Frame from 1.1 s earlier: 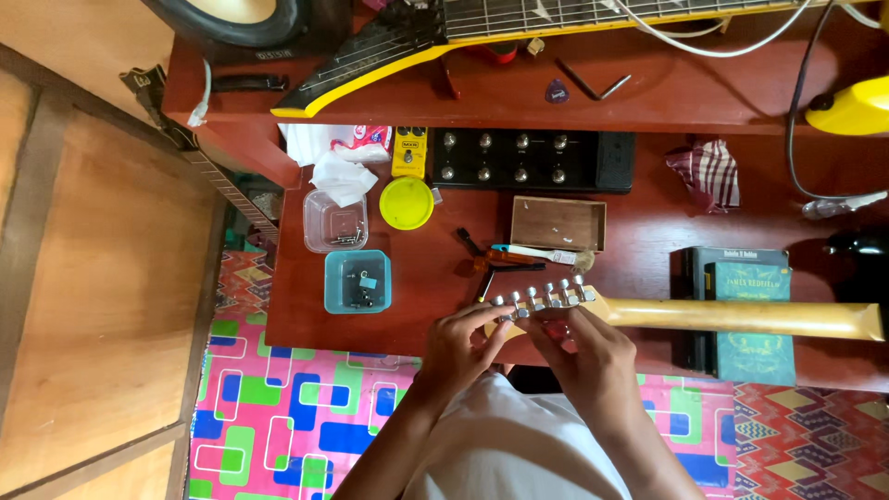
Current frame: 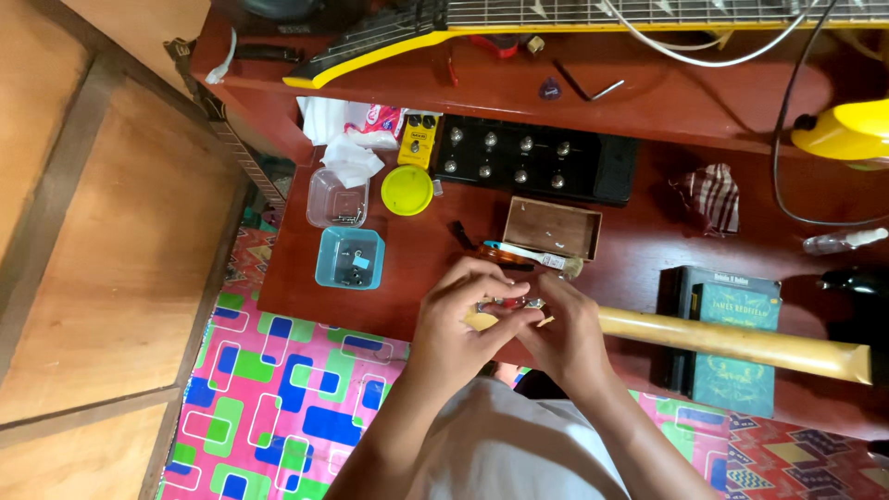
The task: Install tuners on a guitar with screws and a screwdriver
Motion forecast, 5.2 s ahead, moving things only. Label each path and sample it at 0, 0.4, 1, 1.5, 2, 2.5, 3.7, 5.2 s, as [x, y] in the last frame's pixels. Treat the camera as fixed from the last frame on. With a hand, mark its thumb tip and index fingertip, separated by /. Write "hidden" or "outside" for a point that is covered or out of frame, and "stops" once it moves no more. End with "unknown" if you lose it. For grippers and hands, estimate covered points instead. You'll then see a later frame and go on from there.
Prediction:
maple guitar neck with tuners: [670, 332] [675, 333] [687, 335] [685, 330] [661, 304] [634, 282] [596, 286] [609, 297]
small red screwdriver: [513, 303] [505, 303] [518, 300] [516, 289] [514, 276] [527, 300] [529, 312] [531, 301]
left hand: [535, 315]/[526, 287] [524, 311]/[526, 289] [535, 308]/[536, 285] [530, 319]/[533, 307] [513, 288]/[519, 280] [516, 312]/[533, 314] [506, 310]/[532, 309] [502, 322]/[529, 303]
right hand: [508, 307]/[521, 307] [506, 311]/[516, 295] [513, 319]/[535, 277] [519, 290]/[535, 288] [509, 291]/[508, 262] [514, 309]/[541, 305] [516, 336]/[541, 303] [505, 306]/[541, 315]

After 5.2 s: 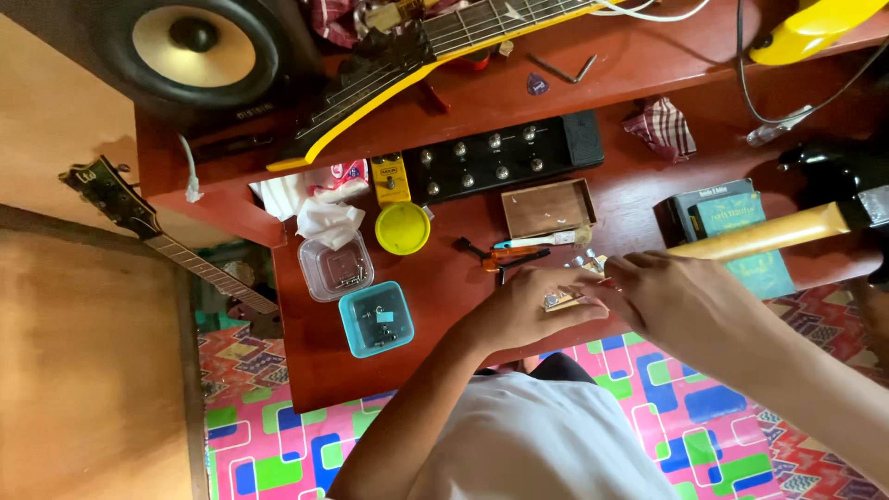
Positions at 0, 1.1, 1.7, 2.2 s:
maple guitar neck with tuners: [694, 251] [748, 261] [802, 264] [817, 264]
small red screwdriver: [607, 285] hidden hidden [633, 301]
left hand: [603, 316]/[609, 287] [605, 298]/[612, 293] [605, 298]/[610, 292] [610, 308]/[612, 289]
right hand: [589, 299]/[616, 293] [599, 297]/[618, 281] [614, 306]/[617, 288] [626, 318]/[640, 297]

